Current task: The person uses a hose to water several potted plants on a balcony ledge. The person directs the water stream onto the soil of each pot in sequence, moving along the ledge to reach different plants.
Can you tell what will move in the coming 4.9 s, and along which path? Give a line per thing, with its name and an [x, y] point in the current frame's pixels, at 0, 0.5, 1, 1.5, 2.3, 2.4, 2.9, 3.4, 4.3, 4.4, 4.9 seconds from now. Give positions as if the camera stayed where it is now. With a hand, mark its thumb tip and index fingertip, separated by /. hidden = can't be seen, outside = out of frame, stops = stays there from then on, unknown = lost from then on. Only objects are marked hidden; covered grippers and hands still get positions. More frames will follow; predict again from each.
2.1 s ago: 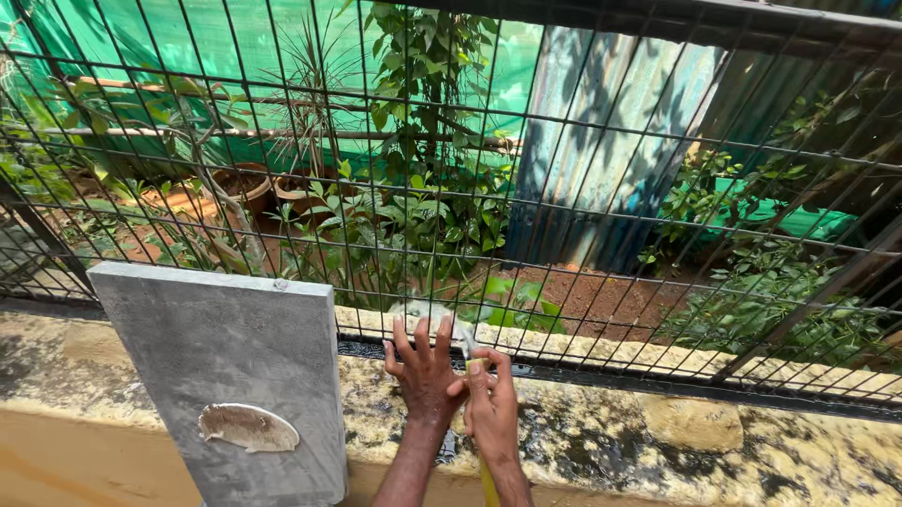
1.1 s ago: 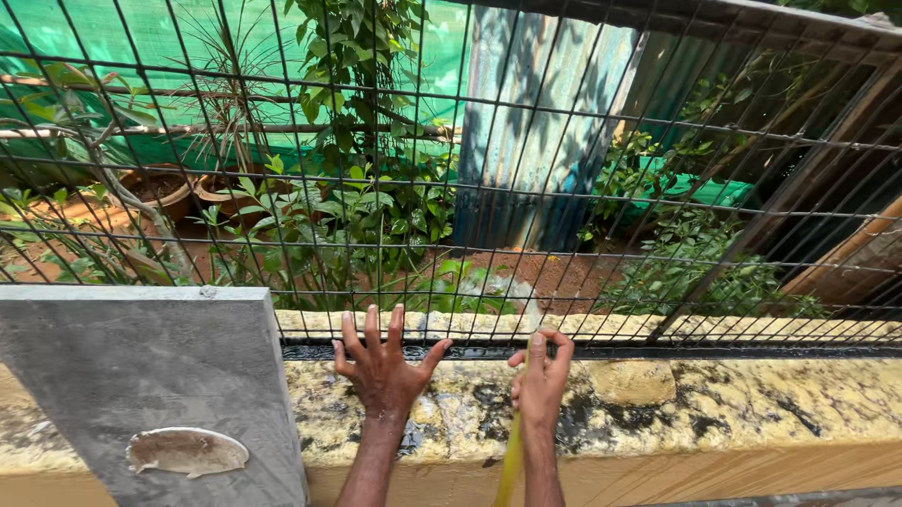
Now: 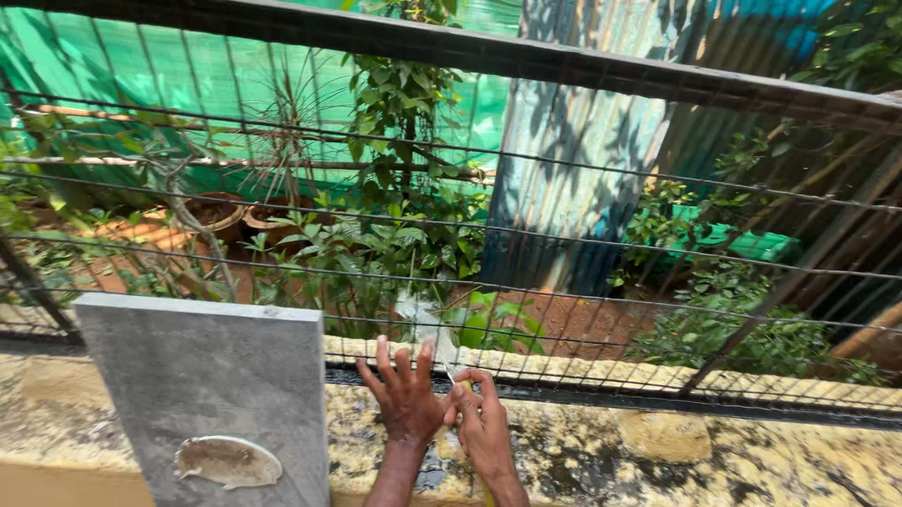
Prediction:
yellow garden hose: [488, 497] [475, 490] [472, 487] [472, 490] stops
left hand: [462, 373]/[426, 341] [446, 370]/[424, 352] [447, 368]/[423, 351] [447, 369]/[424, 351] [440, 368]/[420, 357] [438, 369]/[419, 358] [446, 369]/[422, 356] [447, 370]/[422, 354] [445, 368]/[421, 354] [445, 367]/[420, 351] [441, 365]/[424, 340]
right hand: [457, 386]/[454, 379] [446, 375]/[447, 368] [440, 376]/[445, 368] [437, 377]/[442, 368] [437, 383]/[439, 372] stops

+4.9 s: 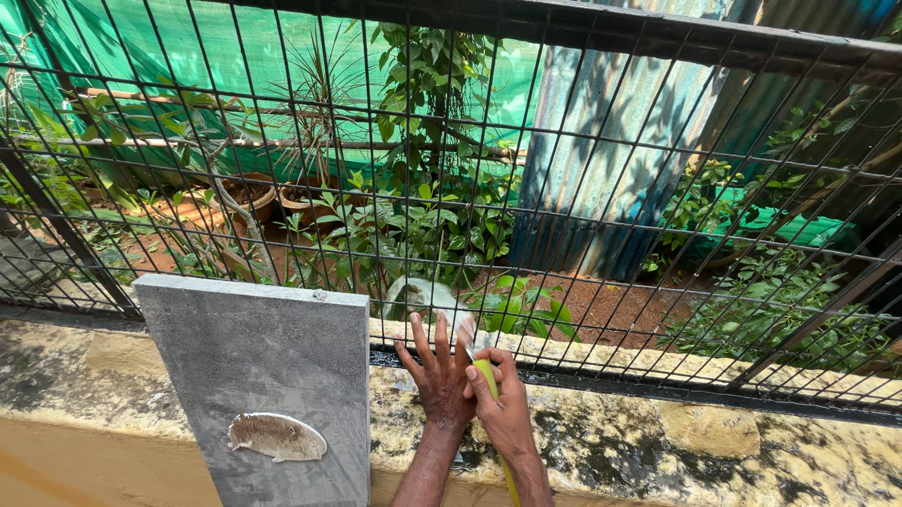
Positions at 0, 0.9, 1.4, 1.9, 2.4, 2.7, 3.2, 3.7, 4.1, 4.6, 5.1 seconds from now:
yellow garden hose: [507, 479] [508, 476] [473, 389] [471, 387] [470, 388] [472, 390] [511, 480] [556, 484] [604, 485] [617, 494] [564, 487]
left hand: [475, 349]/[459, 323] [485, 345]/[462, 316] [494, 348]/[462, 320] [482, 346]/[464, 321] [489, 344]/[463, 319] [468, 341]/[463, 321] [502, 360]/[454, 327] stops
right hand: [470, 370]/[474, 358] [459, 377]/[462, 365] [457, 381]/[454, 369] [457, 381]/[454, 373] [457, 381]/[455, 369] [459, 383]/[458, 371] [534, 368]/[537, 359] [589, 369]/[599, 363] [655, 380]/[663, 381] [674, 389]/[680, 390] [546, 379]/[542, 363]

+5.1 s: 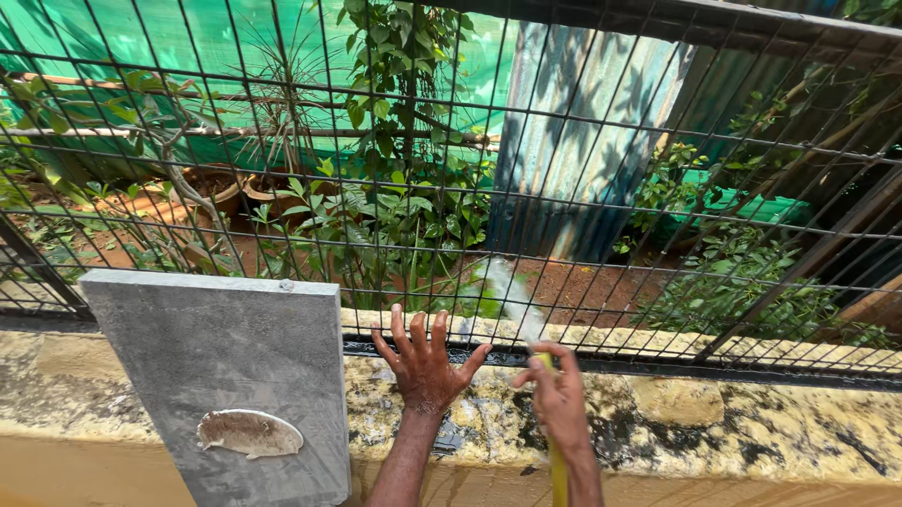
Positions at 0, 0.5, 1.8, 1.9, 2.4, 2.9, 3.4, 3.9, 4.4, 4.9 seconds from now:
yellow garden hose: [557, 465] [518, 463] [524, 465] [530, 467] [586, 457] [686, 447] [615, 448] [513, 464] [462, 475] [293, 465]
left hand: [485, 345]/[439, 316] [487, 348]/[439, 315] [484, 345]/[437, 317] [482, 345]/[435, 317] [483, 343]/[436, 314] [488, 343]/[440, 315] [476, 338]/[436, 322] [475, 358]/[437, 320] [482, 467]/[464, 428] outside
right hand: [536, 361]/[531, 346] [483, 353]/[481, 342] [542, 355]/[544, 344] [553, 358]/[555, 347] [633, 358]/[637, 351] [753, 365]/[756, 358] [633, 353]/[634, 343] [506, 360]/[498, 351] [459, 323]/[457, 317] [233, 271]/[257, 246]

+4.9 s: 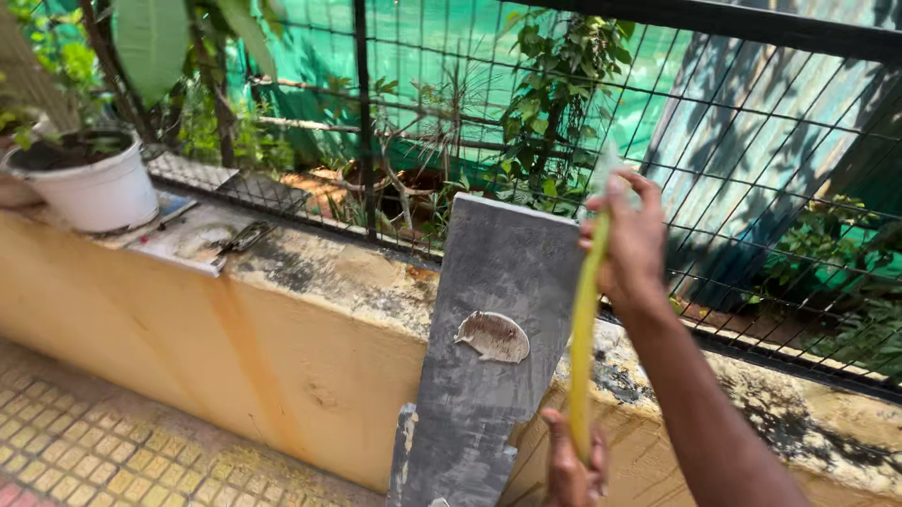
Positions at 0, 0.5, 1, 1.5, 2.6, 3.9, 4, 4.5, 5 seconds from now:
yellow garden hose: [584, 331] [376, 330] [221, 314] [197, 285] [331, 284] [364, 309] [366, 308] [344, 301] [347, 305]
left hand: [554, 417]/[597, 430] [364, 407]/[376, 428] [159, 366]/[161, 369] [164, 350]/[168, 344] [347, 247]/[343, 203] [329, 247]/[326, 199] stops
right hand: [616, 182]/[618, 173] [434, 205]/[437, 206] [344, 218]/[345, 220] [269, 197]/[268, 194] [367, 225]/[370, 222] [409, 248]/[413, 242] [414, 246]/[418, 240] [385, 242]/[390, 237] [389, 244]/[393, 238]

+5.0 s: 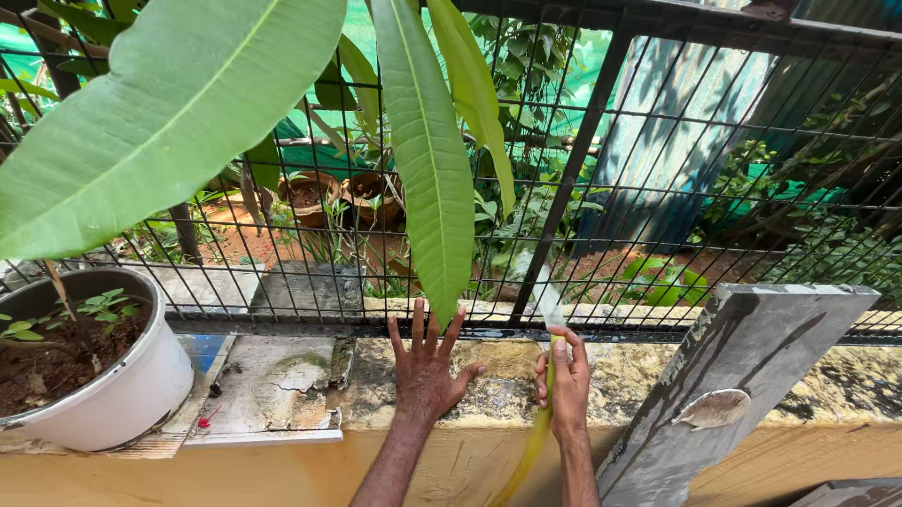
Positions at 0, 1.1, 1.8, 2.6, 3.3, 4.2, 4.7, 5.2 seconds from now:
yellow garden hose: [537, 434] [533, 454] [537, 447] [527, 448] [522, 452] [524, 440] stops
right hand: [557, 344]/[550, 332] [538, 325]/[532, 311] [535, 333]/[529, 322] [505, 338]/[508, 326] [534, 336]/[540, 324] [564, 344]/[568, 337] stops

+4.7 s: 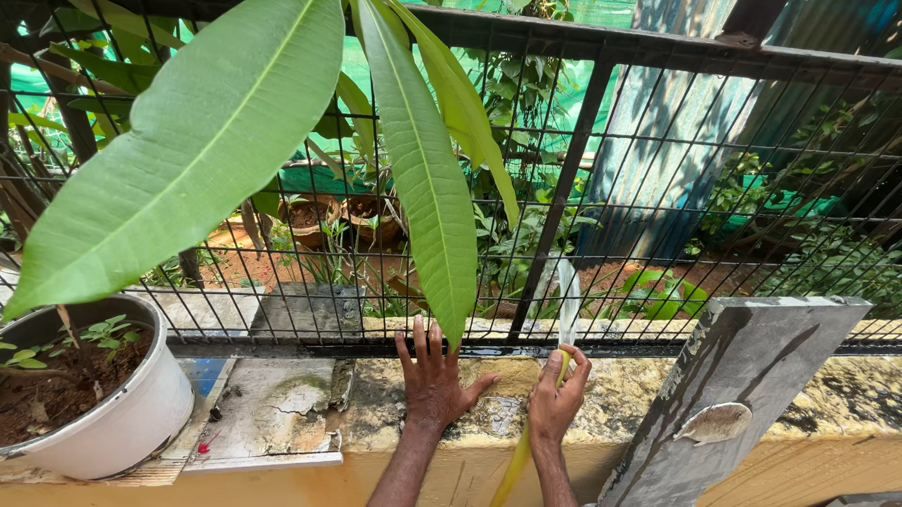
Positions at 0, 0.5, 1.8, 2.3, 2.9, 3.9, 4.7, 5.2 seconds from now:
yellow garden hose: [519, 453] [523, 457] [562, 445] [562, 444] stops

